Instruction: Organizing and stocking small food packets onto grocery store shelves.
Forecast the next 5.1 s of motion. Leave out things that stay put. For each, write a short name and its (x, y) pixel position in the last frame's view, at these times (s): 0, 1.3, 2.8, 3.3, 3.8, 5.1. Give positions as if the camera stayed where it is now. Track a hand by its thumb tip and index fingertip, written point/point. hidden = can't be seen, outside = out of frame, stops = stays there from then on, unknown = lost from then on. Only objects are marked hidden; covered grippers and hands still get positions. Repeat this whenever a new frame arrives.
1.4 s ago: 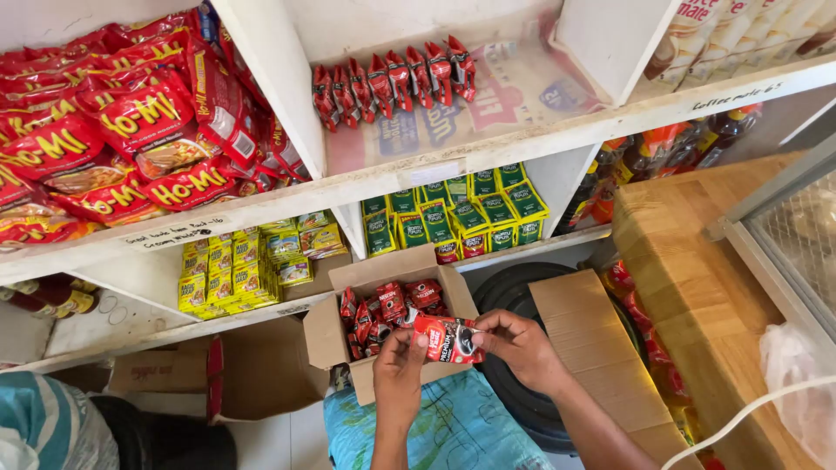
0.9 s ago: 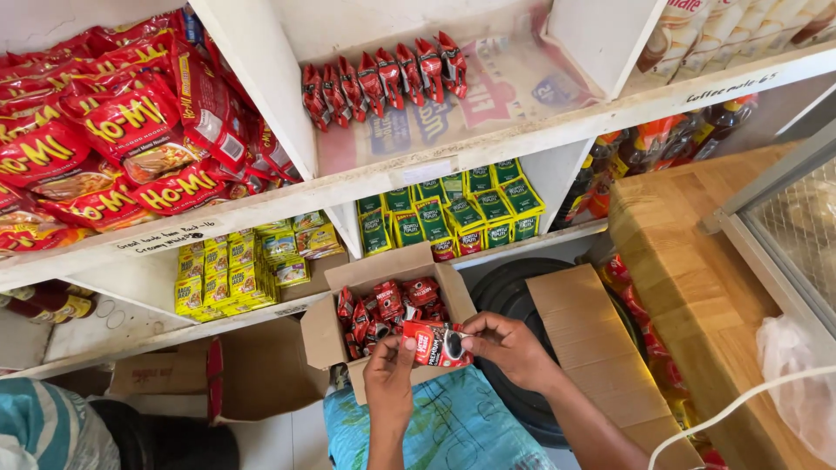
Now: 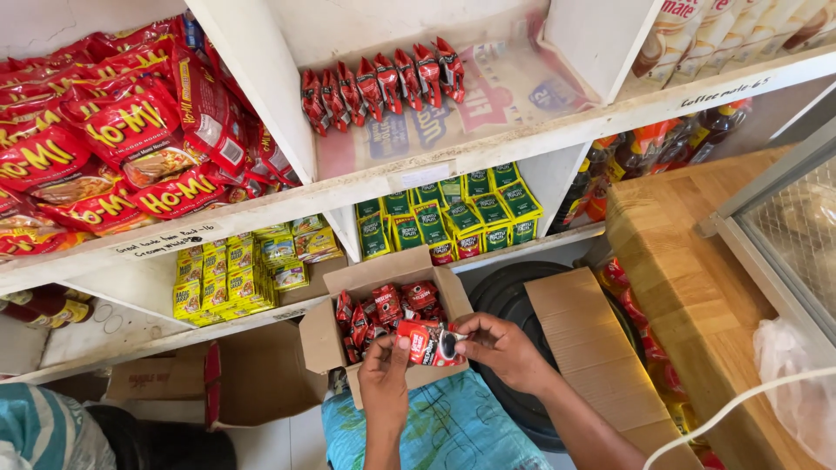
red Nescafe coffee sachet: (431, 345) (486, 67) (463, 55) (469, 62) (471, 62) (465, 82)
left hand: (403, 343)/(407, 343) (491, 118)/(488, 104) (476, 100)/(479, 99) (474, 101)/(479, 99) (474, 100)/(478, 99) (428, 355)/(424, 348)
right hand: (461, 351)/(459, 341) (491, 87)/(499, 86) (474, 72)/(470, 53) (486, 61)/(487, 45) (492, 60)/(490, 43) (447, 382)/(439, 370)

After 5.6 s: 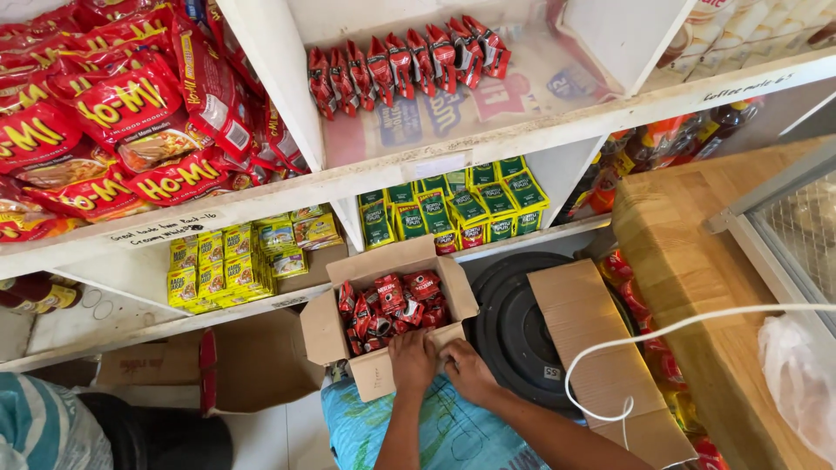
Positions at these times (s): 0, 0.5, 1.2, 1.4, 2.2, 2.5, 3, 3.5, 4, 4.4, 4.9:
left hand: (430, 339)/(427, 330) (430, 337)/(427, 330) (428, 338)/(424, 331) (419, 331)/(419, 323) (403, 316)/(402, 310) stops
right hand: (448, 363)/(443, 357) (449, 362)/(442, 356) (448, 362)/(443, 357) (443, 351)/(441, 345) (412, 317)/(409, 299) (414, 313)/(411, 308) (416, 313)/(420, 303) stops

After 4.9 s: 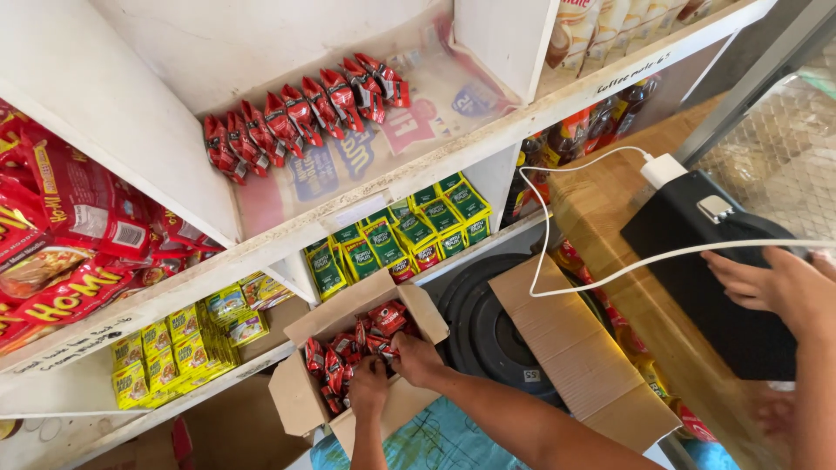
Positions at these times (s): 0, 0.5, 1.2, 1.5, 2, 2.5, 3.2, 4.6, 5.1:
red Nescafe coffee sachet: hidden hidden hidden hidden hidden hidden (401, 345) (412, 352) (441, 400)
left hand: (379, 363)/(379, 359) (379, 362)/(380, 358) (383, 351)/(380, 347) (383, 350)/(378, 346) (383, 354)/(382, 350) (383, 356)/(381, 351) (382, 351)/(370, 325) (404, 367)/(396, 353) (416, 403)/(414, 402)
right hand: (395, 362)/(396, 347) (396, 360)/(397, 347) (401, 353)/(401, 340) (399, 354)/(402, 340) (402, 353)/(401, 339) (401, 353)/(401, 340) (418, 342)/(418, 341) (437, 361)/(440, 345) (452, 384)/(453, 381)

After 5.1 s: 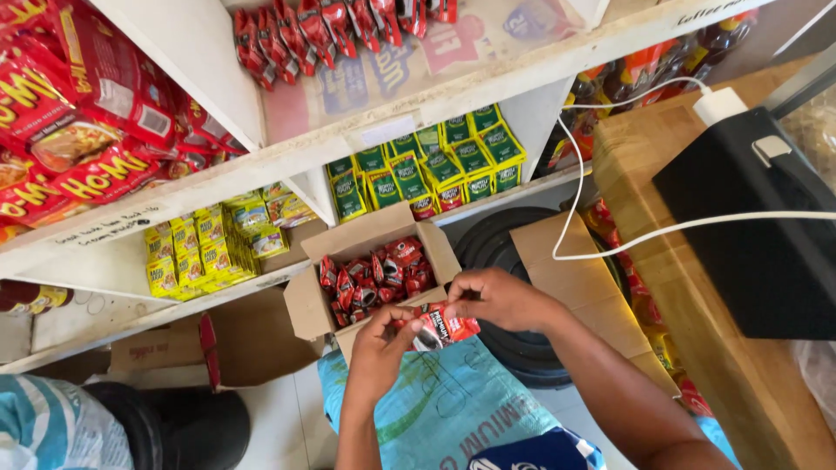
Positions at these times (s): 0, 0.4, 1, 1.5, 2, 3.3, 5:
red Nescafe coffee sachet: (441, 326) (445, 337) (422, 235) (476, 62) outside outside hidden
left hand: (418, 326)/(415, 325) (416, 334)/(419, 334) (420, 268)/(424, 268) (457, 131)/(446, 90) (480, 29)/outside (462, 22)/(458, 5) (381, 360)/(374, 349)
right hand: (454, 313)/(455, 311) (460, 318)/(472, 313) (439, 271)/(449, 233) (469, 118)/(478, 74) outside outside (369, 340)/(361, 337)

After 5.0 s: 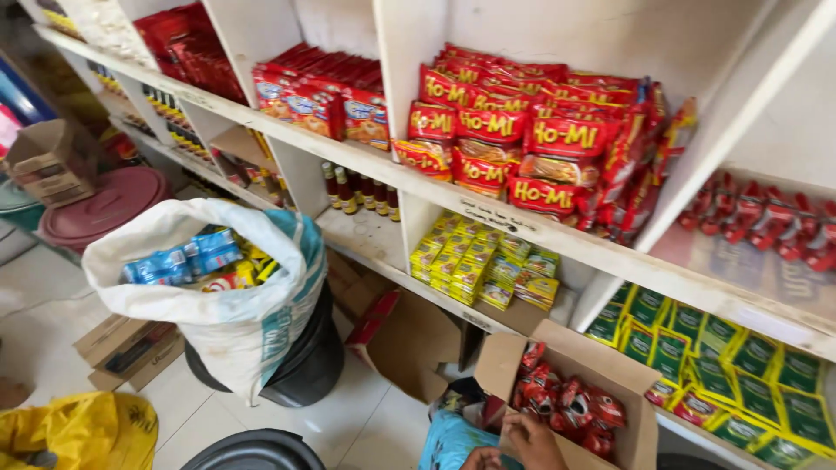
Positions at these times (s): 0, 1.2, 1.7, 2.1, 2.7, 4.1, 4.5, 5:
red Nescafe coffee sachet: hidden hidden hidden hidden hidden (561, 408) (572, 424) (567, 454)
left hand: (503, 457)/(502, 441) (514, 376)/(517, 362) (554, 427)/(555, 419) (550, 427)/(546, 409) (539, 421)/(526, 412) (551, 418)/(550, 417) (568, 412)/(575, 411) (558, 453)/(554, 435)
right hand: (511, 431)/(505, 421) (526, 381)/(521, 366) (558, 428)/(560, 413) (554, 426)/(556, 413) (555, 425)/(559, 406) (566, 424)/(576, 409) (575, 446)/(587, 427) outside/(587, 435)

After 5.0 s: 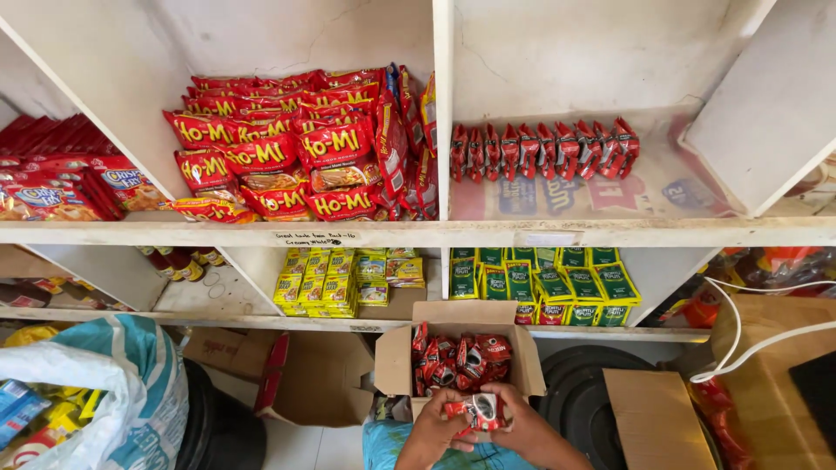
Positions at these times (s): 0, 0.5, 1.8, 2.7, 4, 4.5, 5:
red Nescafe coffee sachet: (475, 414) (480, 439) (469, 441) (472, 446) (488, 403) (492, 396) (487, 388)
left hand: (469, 417)/(463, 402) (472, 430)/(463, 433) (458, 433)/(448, 436) (460, 434)/(448, 441) (466, 400)/(461, 399) (469, 392)/(475, 396) (464, 379)/(473, 384)
right hand: (497, 434)/(484, 389) (491, 441)/(501, 438) (485, 444)/(484, 427) (485, 450)/(501, 451) (517, 416)/(518, 410) (517, 415)/(518, 409) (507, 414)/(511, 410)

